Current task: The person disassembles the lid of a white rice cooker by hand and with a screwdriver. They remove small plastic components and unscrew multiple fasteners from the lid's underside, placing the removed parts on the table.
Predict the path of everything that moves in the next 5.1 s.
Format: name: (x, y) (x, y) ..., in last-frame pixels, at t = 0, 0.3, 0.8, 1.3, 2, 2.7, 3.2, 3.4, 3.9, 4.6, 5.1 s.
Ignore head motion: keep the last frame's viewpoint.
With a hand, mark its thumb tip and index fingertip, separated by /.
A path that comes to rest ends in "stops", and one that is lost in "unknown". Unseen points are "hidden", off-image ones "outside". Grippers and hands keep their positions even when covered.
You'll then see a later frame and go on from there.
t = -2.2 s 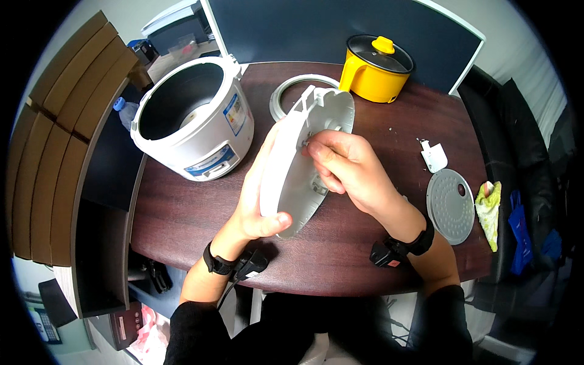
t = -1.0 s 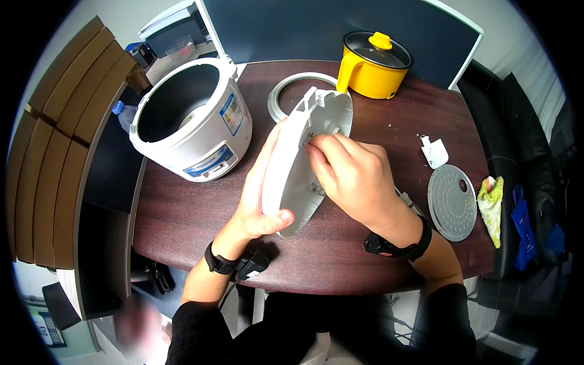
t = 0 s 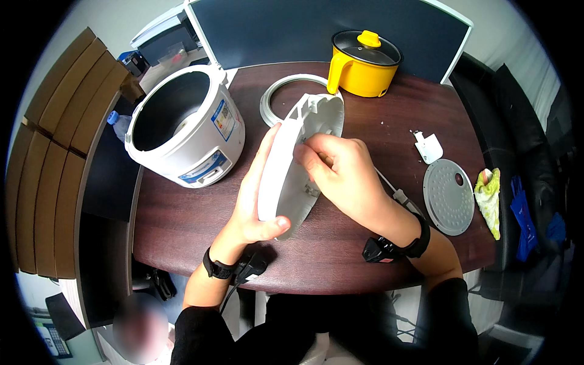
right hand: (300, 152)/(307, 161) (302, 151)/(311, 157) (307, 156)/(311, 154) (303, 151)/(301, 172) (310, 160)/(313, 151) (307, 160)/(313, 153) (305, 158)/(313, 156) (304, 152)/(312, 154) (305, 158)/(317, 152) (310, 154)/(318, 143) (306, 158)/(310, 150)

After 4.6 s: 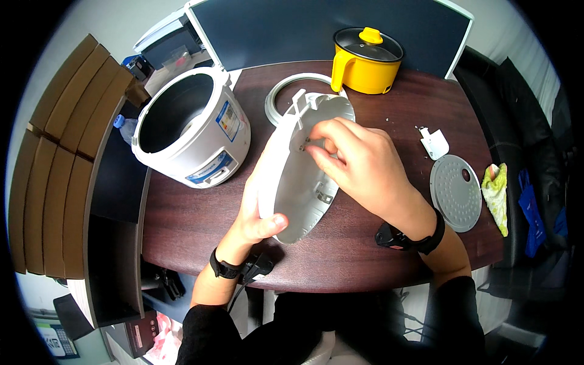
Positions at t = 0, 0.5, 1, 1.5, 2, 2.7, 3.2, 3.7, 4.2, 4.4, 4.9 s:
white rice cooker lid: (302, 166) (303, 167) (302, 162) (299, 160) (286, 157) (293, 161) (313, 165) (331, 177) (334, 170) (328, 160) (310, 141)
gray-handled screwdriver: (406, 191) (406, 191) (406, 191) (405, 191) (403, 191) (398, 170) (392, 132) (398, 118) (388, 103) (384, 96) (351, 181)
left hand: (284, 236)/(289, 134) (291, 225)/(291, 137) (303, 226)/(281, 140) (286, 224)/(278, 141) (242, 198)/(269, 139) (262, 206)/(277, 130) (257, 201)/(283, 143) (283, 194)/(303, 143) (293, 185)/(302, 148) (293, 178)/(297, 143) (282, 165)/(280, 134)
right hand: (315, 153)/(323, 142) (311, 157)/(314, 148) (309, 150)/(307, 163) (320, 141)/(310, 168) (402, 202)/(415, 188) (403, 191)/(409, 179) (378, 147)/(384, 150) (387, 130)/(393, 135) (380, 116)/(386, 116) (375, 110)/(383, 108) (357, 193)/(366, 185)

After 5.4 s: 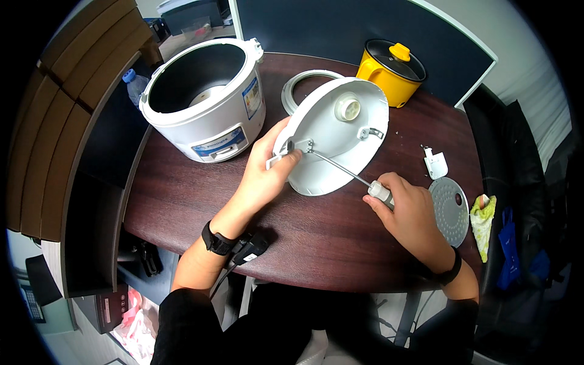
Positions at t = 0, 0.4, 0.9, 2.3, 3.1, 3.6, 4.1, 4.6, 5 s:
gray-handled screwdriver: (367, 184) (368, 182) (340, 214) (346, 208) (365, 190) (366, 192) (364, 196) (350, 206) (367, 188)
right hand: (368, 199)/(383, 186) (368, 198)/(384, 187) (341, 215)/(336, 240) (354, 204)/(340, 225) (365, 201)/(376, 196) (365, 204)/(377, 198) (362, 206)/(371, 205) (358, 203)/(347, 223) (367, 199)/(379, 193)

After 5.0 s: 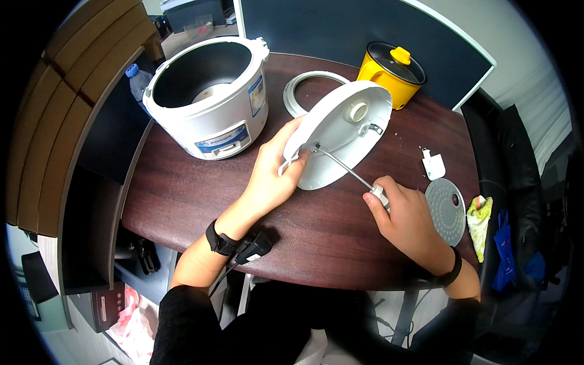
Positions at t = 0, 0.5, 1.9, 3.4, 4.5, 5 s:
white rice cooker lid: (338, 134) (340, 135) (340, 135) (338, 123) (331, 116) (332, 116)
gray-handled screwdriver: (369, 186) (369, 190) (353, 198) (345, 208) (341, 199) (341, 194)
left hand: (305, 153)/(310, 118) (311, 156)/(311, 121) (304, 157)/(312, 121) (306, 153)/(305, 117) (300, 151)/(299, 113) (302, 147)/(298, 112)
right hand: (369, 196)/(380, 192) (367, 199)/(379, 197) (356, 195)/(352, 218) (344, 196)/(345, 229) (341, 187)/(344, 221) (340, 181)/(339, 212)

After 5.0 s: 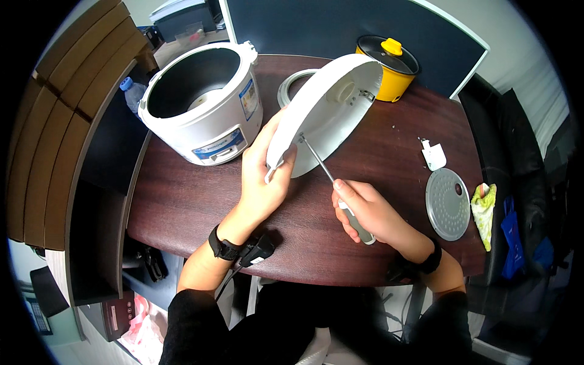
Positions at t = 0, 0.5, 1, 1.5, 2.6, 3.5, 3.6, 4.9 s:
white rice cooker lid: (324, 114) (325, 110) (321, 117) (336, 156) (309, 137) (320, 147) (320, 146) (319, 140)
gray-handled screwdriver: (339, 192) (337, 202) (404, 143) (416, 122) (408, 141) (412, 142) (412, 143) (402, 160)
left hand: (297, 147)/(290, 112) (287, 149)/(285, 112) (288, 142)/(278, 110) (292, 160)/(302, 117) (275, 157)/(281, 106) (266, 155)/(281, 116) (266, 155)/(281, 116) (256, 146)/(269, 118)
right hand: (337, 179)/(338, 209) (333, 178)/(341, 219) (378, 152)/(395, 152) (391, 125)/(399, 127) (407, 156)/(407, 137) (408, 158)/(413, 141) (409, 158)/(414, 141) (387, 166)/(387, 167)

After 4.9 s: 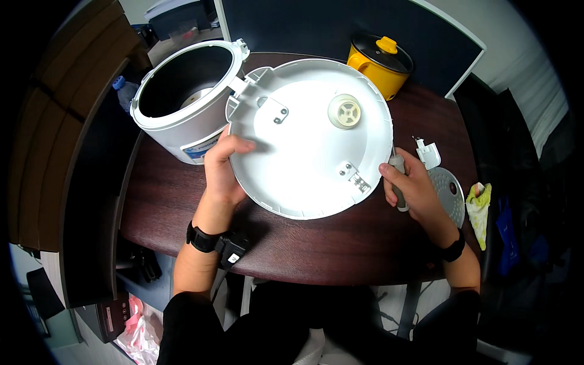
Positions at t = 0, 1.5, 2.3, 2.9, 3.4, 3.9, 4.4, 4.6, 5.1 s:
white rice cooker lid: (310, 139) (299, 134) (306, 137) (306, 137) (303, 129) (297, 124) (298, 129) stops
gray-handled screwdriver: (395, 159) (362, 170) (362, 172) (347, 186) (338, 185) (329, 182) (330, 187) (343, 169) (341, 173)
left hand: (246, 145)/(260, 117) (264, 168)/(280, 109) (269, 176)/(287, 114) (269, 180)/(282, 111) (275, 177)/(276, 109) (272, 178)/(270, 107) (277, 170)/(275, 109) (271, 170)/(276, 112) (271, 173)/(273, 114)
right hand: (380, 165)/(380, 166) (373, 183)/(379, 168) (371, 184)/(374, 174) (359, 189)/(345, 203) (353, 181)/(337, 197) (337, 190)/(326, 202) (342, 184)/(322, 206) (351, 179)/(354, 186) (345, 182)/(349, 187)

